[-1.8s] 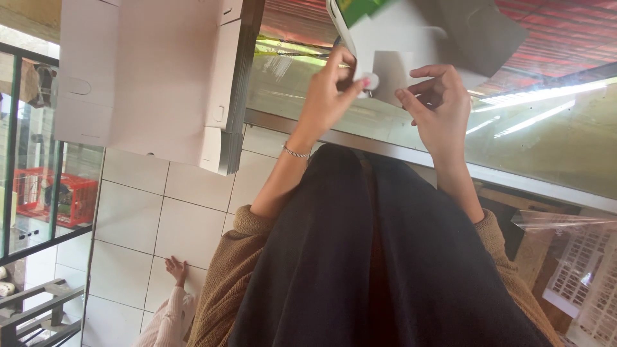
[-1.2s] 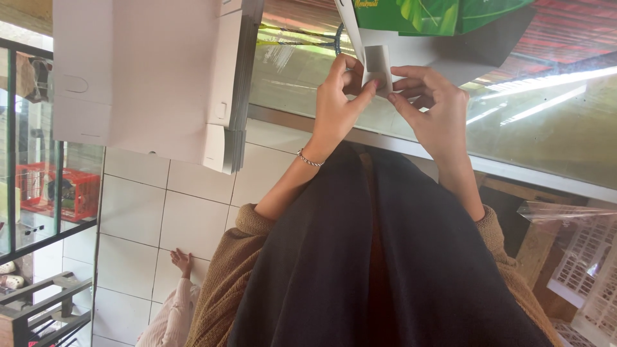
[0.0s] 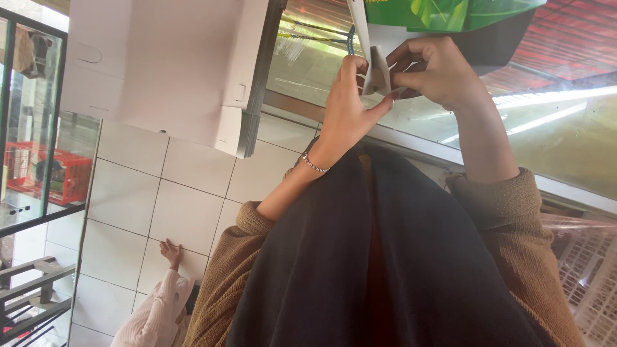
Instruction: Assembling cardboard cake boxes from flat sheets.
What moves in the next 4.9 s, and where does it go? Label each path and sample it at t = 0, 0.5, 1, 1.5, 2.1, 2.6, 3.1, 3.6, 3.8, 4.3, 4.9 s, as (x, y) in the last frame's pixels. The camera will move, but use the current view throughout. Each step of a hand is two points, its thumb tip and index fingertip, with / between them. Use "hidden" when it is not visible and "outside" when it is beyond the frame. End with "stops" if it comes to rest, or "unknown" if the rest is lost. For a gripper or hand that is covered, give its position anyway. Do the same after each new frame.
green Kaluna Bakery cake box: (443, 29) (473, 41) (447, 30) (431, 47) (391, 29) (382, 28) (383, 31) (385, 29) (387, 28) (391, 29) (409, 39)
left hand: (394, 96)/(365, 65) (382, 85)/(370, 65) (338, 44)/(328, 36) (426, 125)/(428, 93) (405, 92)/(410, 69) (392, 101)/(403, 70) (388, 99)/(401, 61) (401, 106)/(420, 70) (406, 105)/(425, 69) (422, 90)/(424, 75) (421, 95)/(430, 82)
right hand: (395, 79)/(388, 65) (383, 74)/(381, 49) (460, 71)/(459, 47) (444, 99)/(457, 79) (430, 89)/(450, 82) (417, 87)/(438, 82) (416, 85)/(440, 81) (420, 84)/(438, 76) (418, 83)/(439, 71) (428, 97)/(452, 77) (435, 100)/(463, 72)

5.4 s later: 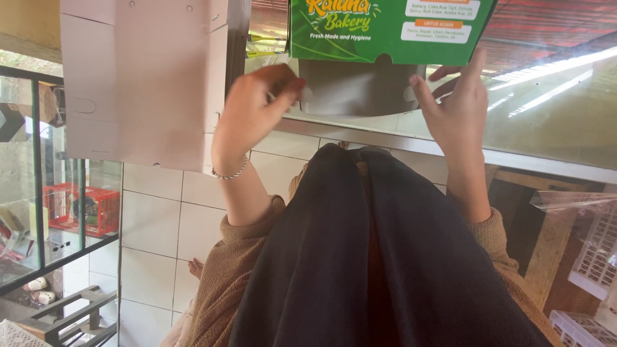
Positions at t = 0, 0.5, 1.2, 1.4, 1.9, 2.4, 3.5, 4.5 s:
green Kaluna Bakery cake box: (376, 48) (372, 42) (374, 50) (369, 54) (364, 64) (368, 68) (369, 82) (513, 44)
left hand: (301, 86)/(299, 88) (296, 40)/outside (275, 31)/outside (300, 46)/(294, 4) (279, 64)/(288, 16) (334, 94)/(294, 52) (334, 114)/(300, 73) (475, 88)/(441, 31)
right hand: (413, 79)/(453, 55) (437, 41)/(449, 11) (439, 46)/(439, 25) (426, 56)/(445, 11) (439, 69)/(450, 32) (401, 96)/(434, 48) (397, 117)/(430, 71) (552, 101)/(611, 33)

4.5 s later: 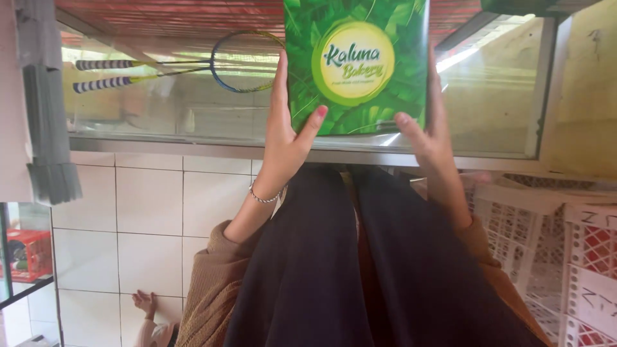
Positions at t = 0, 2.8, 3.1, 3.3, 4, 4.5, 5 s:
white and green cardboard box sheet: (14, 101) (14, 101) (14, 101) (14, 101) (14, 101) (80, 147) (90, 140)
left hand: (327, 110)/(282, 57) (408, 77)/(395, 1) (310, 118)/(287, 67) (258, 134)/(243, 97) (172, 143)/(161, 111) (168, 142)/(156, 113) (178, 141)/(156, 117)

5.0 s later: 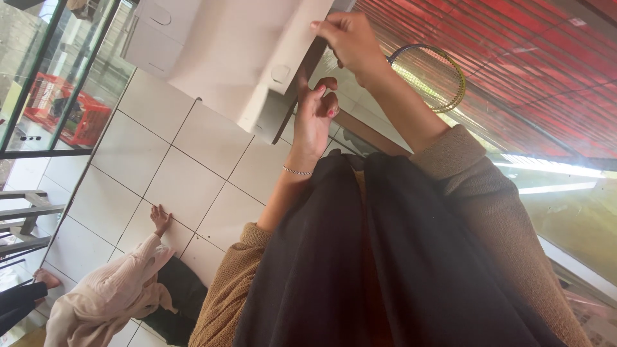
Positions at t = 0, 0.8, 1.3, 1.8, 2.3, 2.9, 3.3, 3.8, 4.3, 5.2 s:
white and green cardboard box sheet: (229, 48) (476, 117) (533, 111) (553, 109) (589, 130) (598, 139) outside outside outside (597, 148)
left hand: (320, 89)/(305, 57) (285, 73)/(332, 50) (403, 100)/(405, 73) (419, 94)/(416, 72) (442, 148)/(435, 125) (449, 166)/(444, 140) (471, 170)/(458, 138) (466, 165)/(455, 136) (466, 165)/(457, 138) (479, 172)/(457, 131)
right hand: (314, 25)/(322, 42) (604, 25)/(584, 39) outside (614, 191)/outside (497, 204)/(495, 186) (507, 194)/(516, 185) (497, 170)/(505, 164) (495, 170)/(497, 160) (489, 171)/(490, 161) (485, 161)/(477, 152)

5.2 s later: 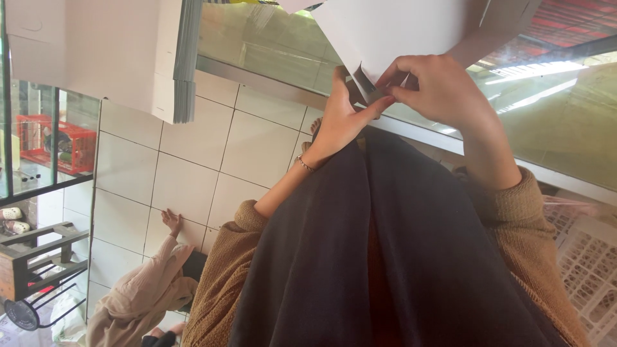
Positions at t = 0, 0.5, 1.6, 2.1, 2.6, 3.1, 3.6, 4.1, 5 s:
white and green cardboard box sheet: (415, 29) (425, 25) (354, 47) (318, 45) (297, 49) (292, 54) (305, 55) (317, 54) (339, 53)
left hand: (389, 101)/(361, 64) (388, 100)/(366, 65) (293, 99)/(288, 80) (330, 87)/(309, 57) (346, 95)/(336, 85) (335, 105)/(326, 96) (345, 116)/(351, 101) (365, 103)/(374, 76) (373, 109)/(389, 93)
right hand: (392, 88)/(384, 80) (395, 76)/(382, 65) (481, 67)/(480, 48) (392, 69)/(391, 73) (361, 94)/(355, 95) (346, 98)/(342, 96) (355, 106)/(373, 108) (364, 117)/(382, 115) (375, 119)/(384, 117)

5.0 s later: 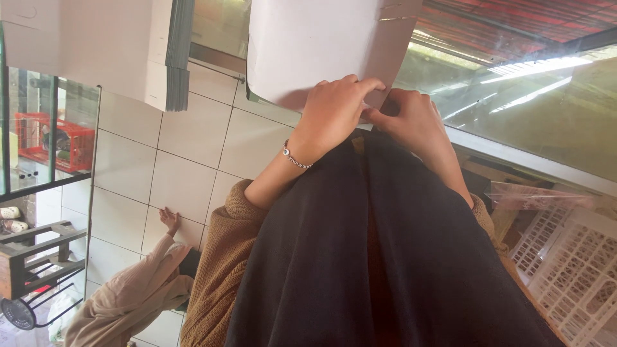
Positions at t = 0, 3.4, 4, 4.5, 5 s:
white and green cardboard box sheet: (330, 46) (409, 25) (398, 8) outside (406, 18)
left hand: (364, 103)/(380, 86) outside outside outside outside

